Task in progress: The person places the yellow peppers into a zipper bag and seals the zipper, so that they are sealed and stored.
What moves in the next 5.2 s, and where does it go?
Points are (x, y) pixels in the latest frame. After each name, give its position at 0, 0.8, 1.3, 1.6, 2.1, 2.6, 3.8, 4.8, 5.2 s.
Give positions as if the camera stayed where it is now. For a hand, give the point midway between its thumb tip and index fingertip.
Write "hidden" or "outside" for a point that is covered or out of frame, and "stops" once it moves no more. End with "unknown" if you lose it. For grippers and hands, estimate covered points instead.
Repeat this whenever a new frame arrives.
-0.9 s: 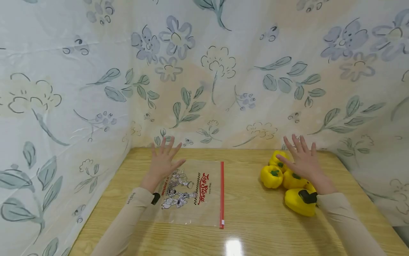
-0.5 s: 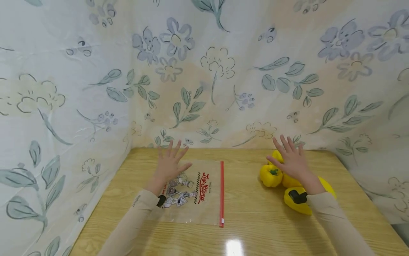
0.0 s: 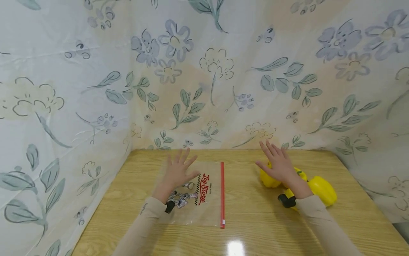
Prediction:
left hand: (199, 164) (214, 180) (219, 185) (221, 187) (223, 189) (222, 189) (225, 189) (225, 185) (224, 184)
right hand: (260, 153) (241, 170) (234, 179) (231, 184) (227, 190) unknown

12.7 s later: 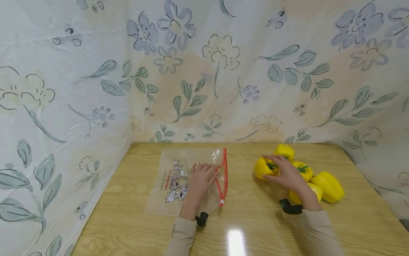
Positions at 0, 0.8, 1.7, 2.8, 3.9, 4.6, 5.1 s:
short yellow bell pepper: (266, 169) (251, 168) (235, 169) (227, 172) (222, 170) (217, 168) (215, 166)
right hand: (265, 167) (252, 166) (237, 167) (232, 170) stops

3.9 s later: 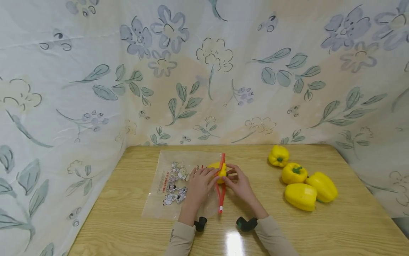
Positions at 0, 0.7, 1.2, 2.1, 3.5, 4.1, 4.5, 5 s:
short yellow bell pepper: (218, 172) (213, 170) (210, 168) stops
right hand: (226, 172) (225, 172) (226, 170) (226, 170) (233, 179) (253, 184) (268, 185) (290, 189)

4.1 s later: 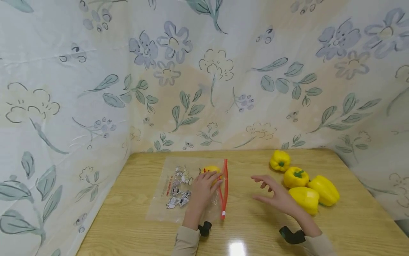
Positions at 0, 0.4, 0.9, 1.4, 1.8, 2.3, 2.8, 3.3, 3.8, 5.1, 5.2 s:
long yellow bell pepper: (305, 200) (305, 200) (305, 200) (305, 200) (305, 200) (305, 200) (302, 200) (298, 200) (280, 194) (237, 187) (235, 187)
right hand: (256, 187) (271, 189) (293, 193) (309, 195) (311, 199) (310, 204) (310, 203) (306, 201) (288, 195) (244, 187) (242, 187)

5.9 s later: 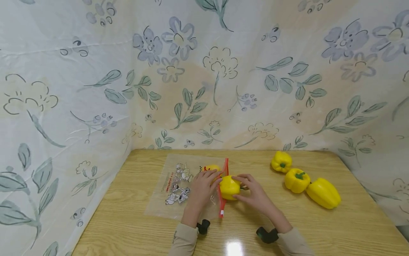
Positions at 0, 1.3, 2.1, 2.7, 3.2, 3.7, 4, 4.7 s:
long yellow bell pepper: (229, 188) (223, 192) (221, 192) (218, 193) (216, 195) stops
right hand: (234, 188) (229, 189) (227, 190) (224, 192) (221, 196) (224, 195) (229, 192) (244, 187)

